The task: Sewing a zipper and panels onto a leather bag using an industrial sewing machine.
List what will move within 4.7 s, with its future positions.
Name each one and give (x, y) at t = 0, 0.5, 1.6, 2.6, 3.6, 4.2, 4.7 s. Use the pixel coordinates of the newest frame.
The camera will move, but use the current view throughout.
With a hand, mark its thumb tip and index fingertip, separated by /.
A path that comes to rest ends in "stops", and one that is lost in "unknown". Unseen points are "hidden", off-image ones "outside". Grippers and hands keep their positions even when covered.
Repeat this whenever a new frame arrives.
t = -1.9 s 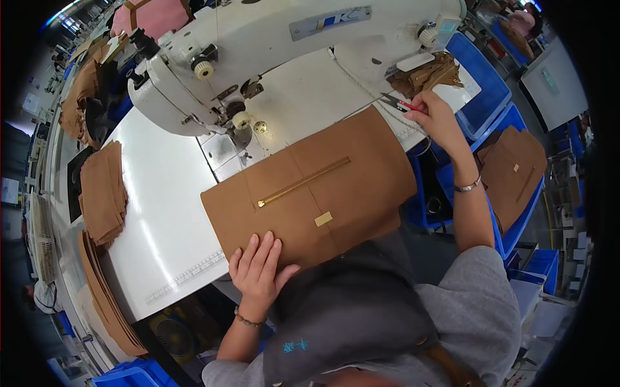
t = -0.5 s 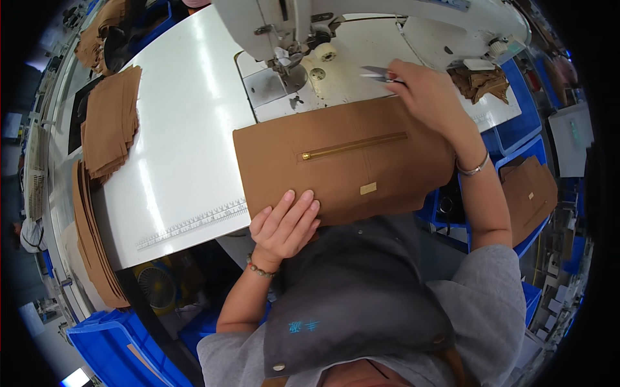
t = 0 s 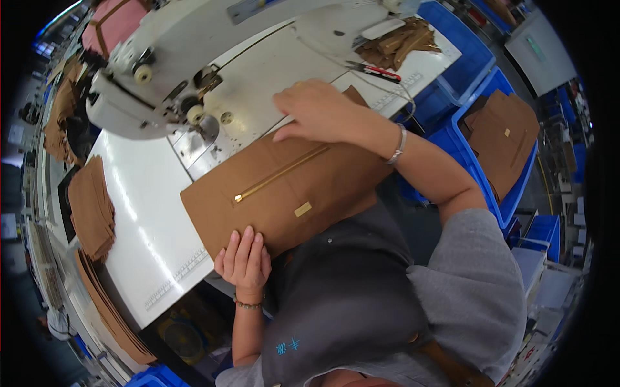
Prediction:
brown bag panel with sewn gold zipper: (286, 184) (458, 77) (507, 122) stops
brown zipper with gold teeth: hidden hidden (405, 38) (289, 172) (272, 193) (281, 171) (281, 171)
brown rectangular lining piece: (91, 205) (91, 205) (91, 205) (90, 203) (237, 212) (253, 187) (255, 186)
left hand: (262, 246)/(260, 234) (197, 250)/(186, 235) (209, 245)/(202, 229) (103, 217)/(100, 219) (233, 241)/(230, 217) (201, 136)/(199, 134) (195, 168)/(197, 143)
right hand: (277, 136)/(295, 114) (526, 102)/(521, 113) (422, 46)/(413, 39) (290, 145)/(276, 138) (270, 172)/(250, 172) (262, 149)/(243, 157) (266, 147)/(247, 157)

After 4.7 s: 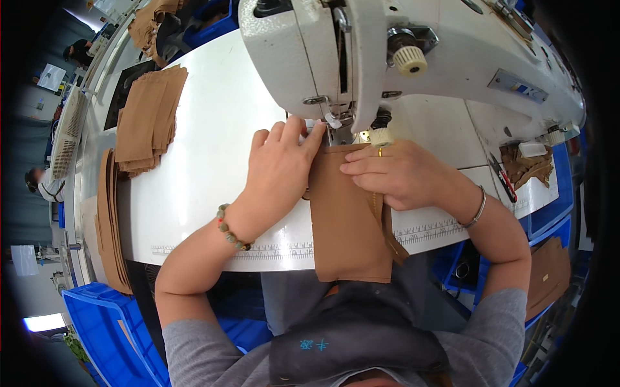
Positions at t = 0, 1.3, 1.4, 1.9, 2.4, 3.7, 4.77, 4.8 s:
brown zipper with gold teeth: (384, 217) (375, 216) (377, 215) (376, 208) (377, 207) hidden (383, 289) (384, 285)
brown rectangular lining piece: (350, 213) (344, 214) (347, 213) (353, 210) (352, 212) (356, 204) (356, 199) (355, 198)
left hand: (297, 153)/(315, 129) (311, 189)/(326, 158) (313, 192)/(327, 158) (323, 197)/(331, 155) (325, 192)/(334, 151) (342, 278)/(348, 257) (347, 215)/(338, 149) (347, 218)/(338, 150)
right hand: (382, 182)/(362, 183) (352, 194)/(345, 174) (358, 189)/(347, 171) (365, 172)/(351, 159) (365, 170)/(349, 157) (371, 238)/(353, 221) (381, 270)/(367, 248) (388, 261)/(370, 238)

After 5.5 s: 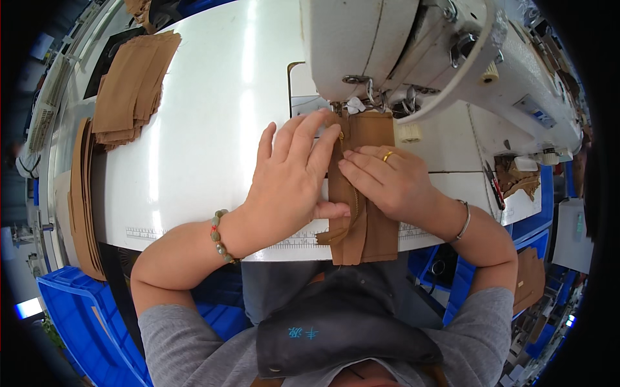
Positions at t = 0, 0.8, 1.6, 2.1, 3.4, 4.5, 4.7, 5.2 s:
left hand: (340, 207)/(333, 123) (318, 209)/(333, 144) (331, 212)/(330, 142) (339, 212)/(331, 143) (344, 192)/(337, 127) (337, 217)/(349, 198) (337, 218)/(348, 204) (330, 223)/(338, 210)
right hand: (358, 181)/(349, 162) (346, 189)/(344, 145) (348, 198)/(352, 148) (358, 219)/(352, 148) (363, 212)/(357, 135) (356, 259)/(363, 239) (352, 271)/(353, 263) (361, 258)/(358, 255)

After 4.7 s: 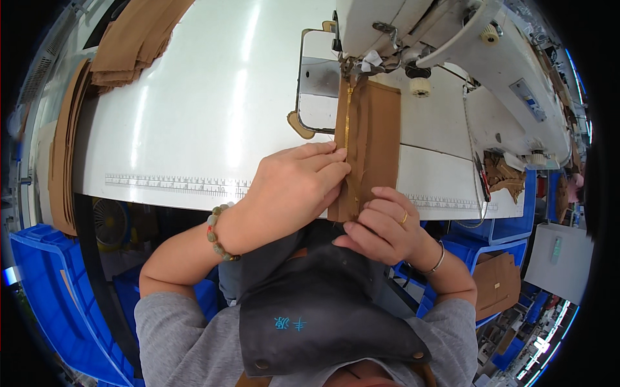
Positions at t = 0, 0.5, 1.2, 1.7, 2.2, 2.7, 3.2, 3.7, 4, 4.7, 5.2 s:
brown bag panel with open slot: hidden hidden hidden hidden hidden hidden hidden (58, 152) (58, 152) (59, 148) (60, 137)
left hand: (331, 179)/(345, 164) (323, 185)/(334, 170) (323, 195)/(344, 165) (323, 198)/(344, 167) (317, 212)/(348, 176) (322, 214)/(340, 196) (333, 222)/(341, 200) (303, 231)/(308, 205) (96, 136)/(87, 127) (68, 160)/(62, 145) (55, 151)/(54, 140)
right hand: (341, 238)/(345, 225) (350, 225)/(349, 221) (344, 226)/(347, 223) (340, 230)/(347, 224) (344, 144)/(344, 106) (335, 158)/(342, 109) (335, 174)/(337, 109) (341, 182)/(341, 109) (343, 180)/(345, 107) stops

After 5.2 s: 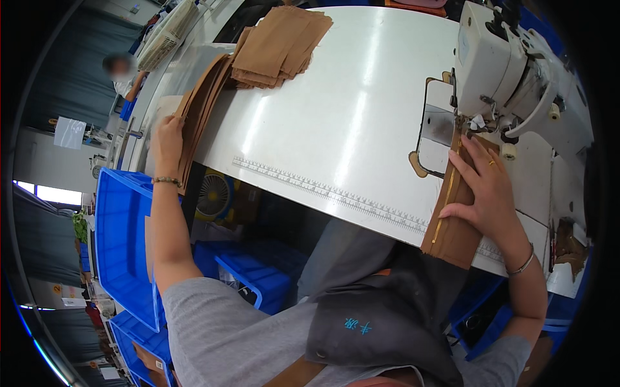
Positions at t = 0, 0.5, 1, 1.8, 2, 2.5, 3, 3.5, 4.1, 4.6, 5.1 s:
brown zipper with gold teeth: (448, 191) (444, 193) (440, 217) (441, 206) (441, 203) (441, 196) (444, 191) stops
brown rectangular lining piece: (462, 195) (459, 201) (461, 259) hidden hidden hidden hidden hidden hidden hidden hidden
brown bag panel with open slot: (191, 111) (267, 116) (432, 217) (420, 238) (419, 236) (423, 216) (428, 187) (429, 184) stops
left hand: (182, 120)/(182, 111) (267, 148)/(286, 97) (415, 278)/(455, 241) (436, 177)/(454, 145) (438, 175)/(455, 143) (442, 150)/(450, 125) (441, 135)/(439, 119) (435, 166)/(449, 141) (430, 166)/(450, 145) stops
right hand: (440, 218)/(456, 154) (437, 209)/(454, 154) (451, 188)/(452, 146) (442, 206)/(455, 159) (442, 207)/(456, 159) (442, 207)/(453, 165) (444, 207)/(452, 163) (442, 208)/(452, 162) (446, 207)/(454, 163) (458, 197)/(454, 161) (458, 198)/(455, 164)

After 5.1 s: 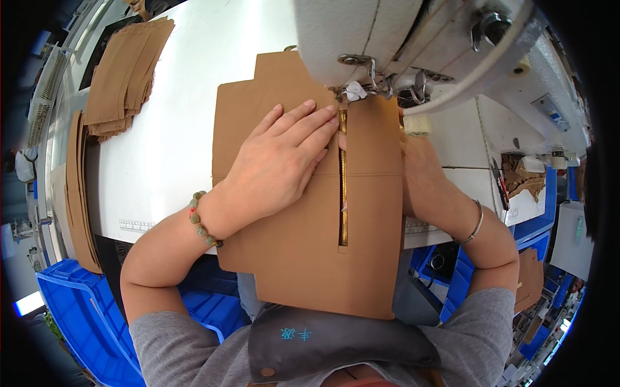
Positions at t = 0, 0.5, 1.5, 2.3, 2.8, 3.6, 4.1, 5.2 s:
brown rectangular lining piece: hidden hidden (400, 220) (403, 216) (403, 217) (404, 198) (403, 195) (402, 219)
left hand: (315, 150)/(333, 120) (323, 144)/(332, 121) (329, 156)/(333, 122) (334, 153)/(336, 117) (332, 153)/(334, 119) (332, 155)/(335, 117) (329, 161)/(338, 125) (333, 179)/(337, 129)
right hand: (364, 176)/(347, 140) (368, 172)/(347, 144) (350, 162)/(351, 115) (355, 158)/(352, 112) (354, 158)/(357, 116) (419, 85)/(414, 78) (405, 100)/(401, 89) (350, 171)/(351, 133)

